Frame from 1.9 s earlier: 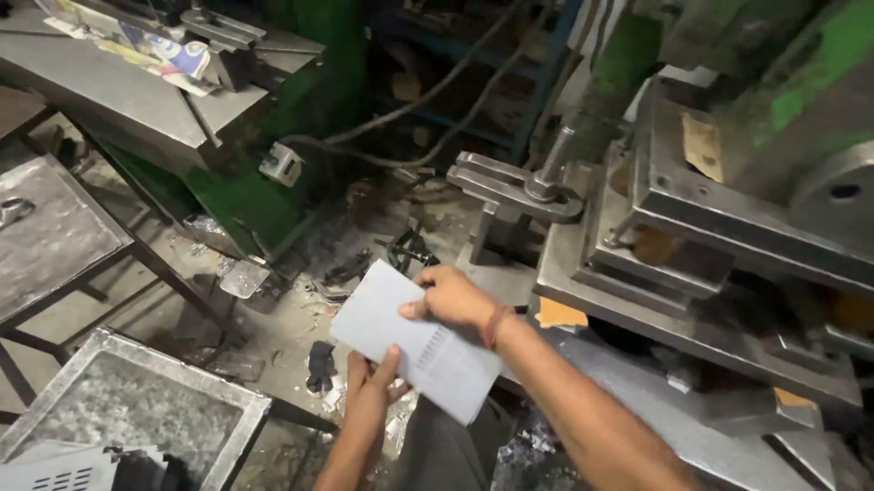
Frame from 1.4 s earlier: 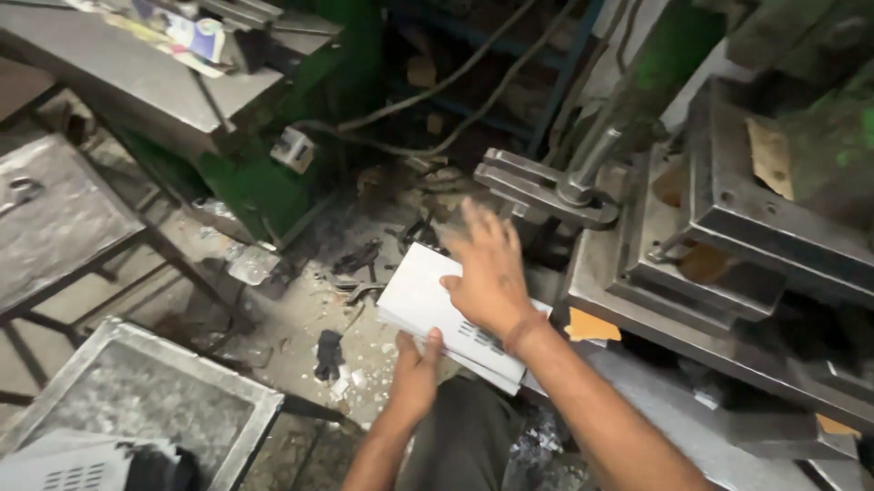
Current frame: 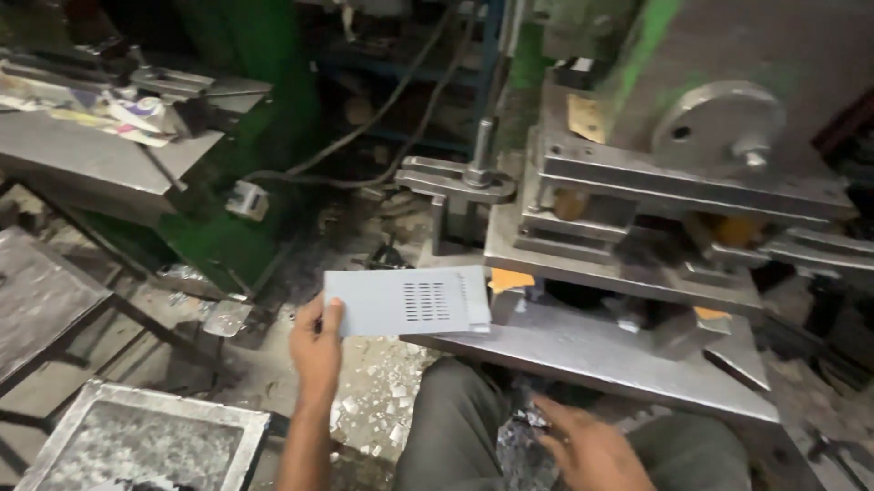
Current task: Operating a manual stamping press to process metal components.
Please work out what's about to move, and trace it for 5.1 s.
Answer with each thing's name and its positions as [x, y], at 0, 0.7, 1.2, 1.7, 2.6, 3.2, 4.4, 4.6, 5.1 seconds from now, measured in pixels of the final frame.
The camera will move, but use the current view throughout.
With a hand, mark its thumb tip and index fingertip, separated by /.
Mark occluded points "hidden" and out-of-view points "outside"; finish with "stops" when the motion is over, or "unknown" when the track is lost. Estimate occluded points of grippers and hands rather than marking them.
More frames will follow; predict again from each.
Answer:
stack of grey slotted metal plates: [410, 306] [464, 302] stops
grey slotted metal plate: [406, 300] [595, 360] [644, 297] [694, 245] [689, 235] [689, 248] [640, 352] stops
grey slotted metal plate: hidden [442, 296] [442, 296] [442, 296] [442, 296] [442, 296] [579, 363] [649, 307] [698, 244]
left hand: [335, 309]/[332, 294] [493, 377]/[488, 347] [511, 385]/[502, 340] [413, 422]/[428, 407] [446, 441]/[448, 417] [448, 325]/[450, 288] [540, 435]/[531, 343] [547, 397]/[516, 313] [488, 450]/[485, 395]
right hand: [547, 447]/[539, 402] [597, 413]/[578, 390] [652, 340]/[637, 343] [660, 263]/[649, 260] [657, 256]/[644, 244] [675, 255]/[658, 245] [581, 412]/[571, 406] [662, 344]/[650, 344] [669, 259]/[663, 248]

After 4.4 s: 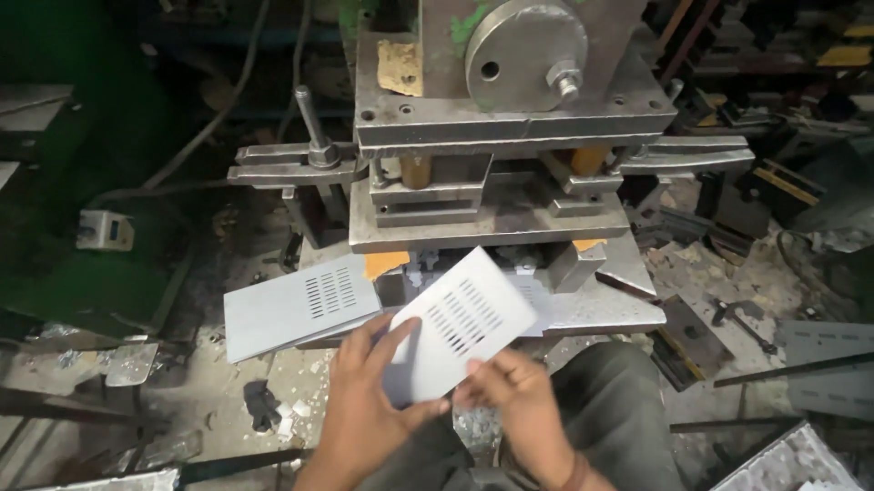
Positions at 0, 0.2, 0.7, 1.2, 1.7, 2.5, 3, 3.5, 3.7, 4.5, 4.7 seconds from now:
grey slotted metal plate: [451, 331] [494, 261] [540, 177] [537, 175] [527, 179] [500, 309] stops
grey slotted metal plate: [300, 306] [300, 306] [300, 306] [300, 306] [318, 299] [434, 348] [532, 181] [536, 169] [536, 168] [532, 178] [501, 240]
grey slotted metal plate: hidden hidden hidden hidden hidden [309, 299] [309, 299] [309, 299] [309, 299] [267, 333] [257, 375]
left hand: [439, 408]/[409, 321] [428, 374]/[379, 298] [404, 433]/[391, 380] [370, 395]/[374, 354] [300, 354]/[297, 266] [424, 416]/[397, 318] [419, 397]/[376, 318] [388, 397]/[372, 333] [330, 359]/[318, 281] [261, 412]/[232, 315] [263, 455]/[221, 360]
right hand: [475, 372]/[465, 369] [534, 284]/[523, 287] [535, 193]/[527, 184] [530, 194]/[521, 186] [537, 187]/[523, 190] [464, 388]/[453, 377] [529, 201]/[522, 201] [525, 191]/[514, 182] [525, 192]/[513, 184] [525, 185]/[513, 185] [532, 271]/[514, 265]

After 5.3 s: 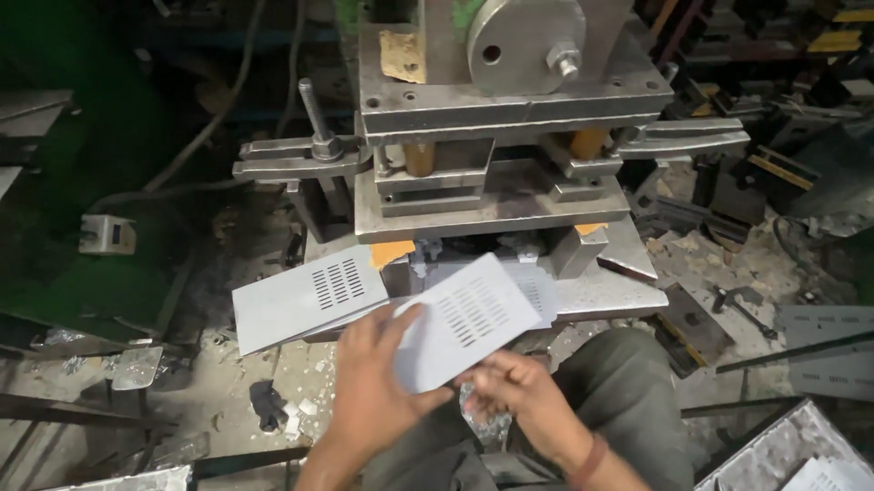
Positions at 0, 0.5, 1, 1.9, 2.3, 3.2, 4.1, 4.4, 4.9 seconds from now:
grey slotted metal plate: [457, 326] [530, 168] [520, 161] [518, 165] [484, 226] [481, 299] stops
grey slotted metal plate: [309, 297] [309, 297] [309, 297] [309, 297] [287, 301] [498, 227] [522, 158] stops
grey slotted metal plate: hidden hidden hidden hidden hidden [301, 299] [301, 299] [308, 293] [265, 320]
left hand: [449, 398]/[418, 306] [435, 382]/[395, 304] [399, 415]/[369, 347] [300, 358]/[283, 263] [254, 372]/[252, 270] [447, 353]/[376, 264] [346, 353]/[337, 300] [287, 353]/[278, 269] [245, 392]/[217, 300]
right hand: [483, 369]/[472, 371] [530, 193]/[521, 193] [520, 179]/[509, 168] [521, 177]/[502, 174] [520, 257]/[510, 248] [528, 248]/[516, 251] [511, 180]/[499, 173] [509, 180]/[491, 180] [515, 180]/[501, 177]

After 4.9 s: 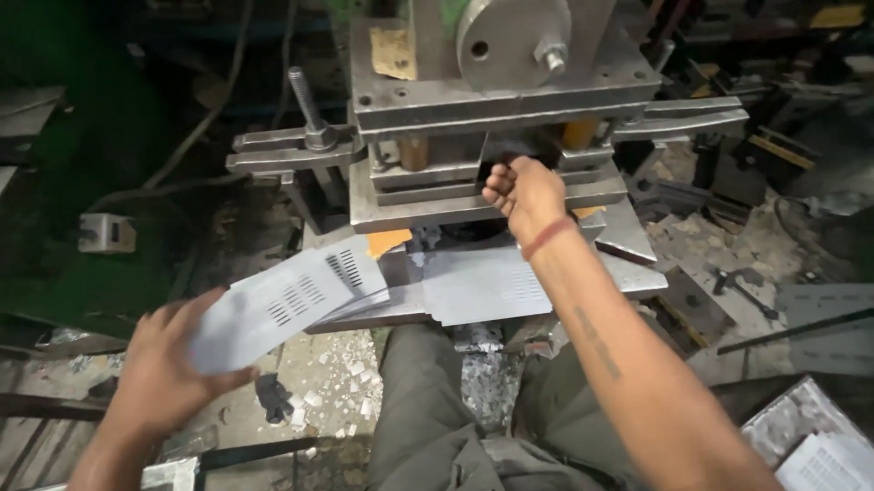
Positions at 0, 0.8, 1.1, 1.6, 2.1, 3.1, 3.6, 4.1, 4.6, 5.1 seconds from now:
grey slotted metal plate: [523, 150] [487, 289] [487, 289] [487, 289] [487, 289] hidden hidden hidden hidden hidden
grey slotted metal plate: [270, 312] [466, 301] [495, 213] [523, 146] [523, 142] [499, 260] [492, 286] stops
grey slotted metal plate: [344, 270] [344, 270] [344, 270] [344, 270] [344, 270] [266, 357] [464, 307] [527, 150] stops
left hand: [253, 383]/[223, 293] [452, 375]/[422, 286] [461, 337]/[421, 261] [416, 390]/[407, 334] [366, 363]/[364, 317] [272, 430]/[226, 344] [453, 373]/[422, 280] [436, 364]/[386, 287] [404, 385]/[370, 312] [315, 344]/[297, 249]
right hand: [518, 166]/[504, 164] [495, 346]/[484, 341] [537, 228]/[522, 231] [520, 169]/[506, 157] [510, 166]/[495, 158] [533, 291]/[520, 288] [486, 344]/[477, 342] [527, 172]/[515, 170] [522, 169]/[511, 159] [523, 167]/[507, 165]

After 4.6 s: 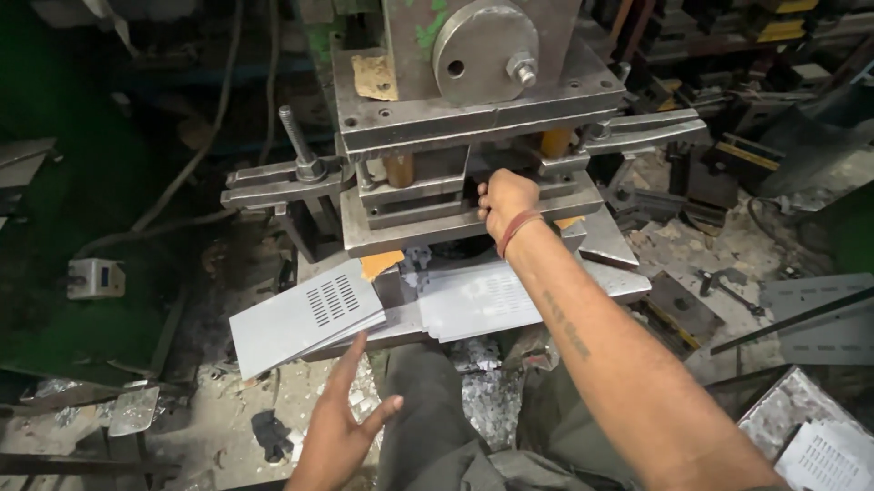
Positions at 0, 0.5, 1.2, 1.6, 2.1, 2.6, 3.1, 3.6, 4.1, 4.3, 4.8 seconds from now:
grey slotted metal plate: [505, 162] [502, 165] [475, 211] [482, 302] [482, 302] [482, 302] [482, 302] [482, 302] [482, 302] hidden hidden
grey slotted metal plate: [306, 315] [306, 315] [270, 345] [381, 357] [484, 246] [494, 193] [509, 160] [505, 167] [486, 230] [504, 292] [490, 300]
left hand: [399, 404]/[362, 335] [309, 371]/[287, 279] [258, 426]/[227, 337] [372, 446]/[343, 353] [441, 351]/[384, 278] [412, 406]/[376, 340] [408, 425]/[390, 365] [327, 372]/[312, 300] [289, 382]/[275, 295] [300, 374]/[272, 298] [275, 383]/[267, 289]
right hand: [500, 188]/[488, 179] [500, 185]/[485, 185] [511, 229]/[499, 234] [509, 328]/[506, 343] [529, 262]/[517, 265] [522, 212]/[512, 209] [504, 179]/[492, 173] [501, 182]/[484, 180] [520, 245]/[521, 259] [532, 309]/[531, 322] [499, 351]/[492, 364]

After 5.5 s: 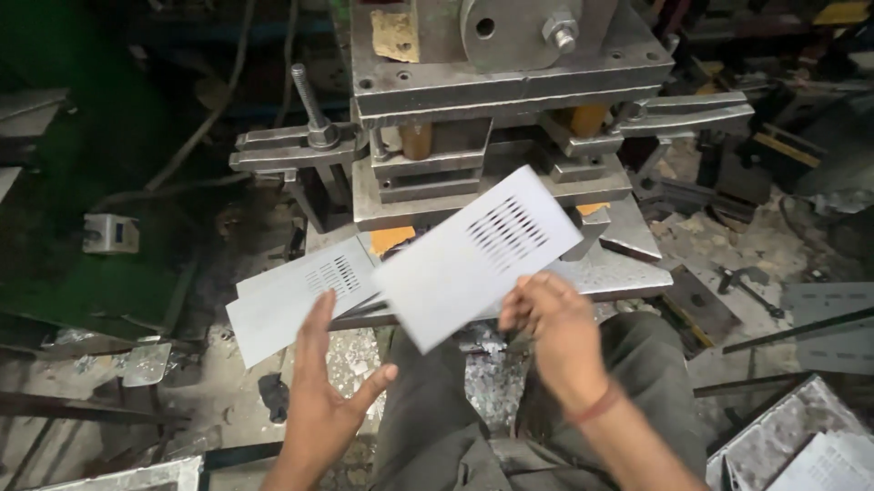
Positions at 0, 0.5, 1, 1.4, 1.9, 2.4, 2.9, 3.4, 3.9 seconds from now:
grey slotted metal plate: [477, 258] [532, 140] [536, 134] [539, 140] [518, 210] [503, 286] stops
grey slotted metal plate: [300, 306] [300, 306] [300, 306] [320, 285] [305, 278] [387, 310] [501, 227] [537, 139] [530, 131]
left hand: [400, 374]/[330, 293] [408, 395]/[367, 324] [403, 397]/[376, 333] [298, 350]/[288, 264] [252, 317]/[254, 285] [327, 359]/[333, 336] [467, 309]/[485, 280] [434, 373]/[449, 332] [414, 396]/[425, 353]
right hand: [522, 286]/[511, 286] [527, 162]/[518, 156] [521, 158]/[509, 151] [521, 157]/[507, 150] [546, 242]/[532, 240] [499, 330]/[496, 345] [536, 265]/[521, 264] [531, 161]/[519, 154] [534, 157]/[521, 147]

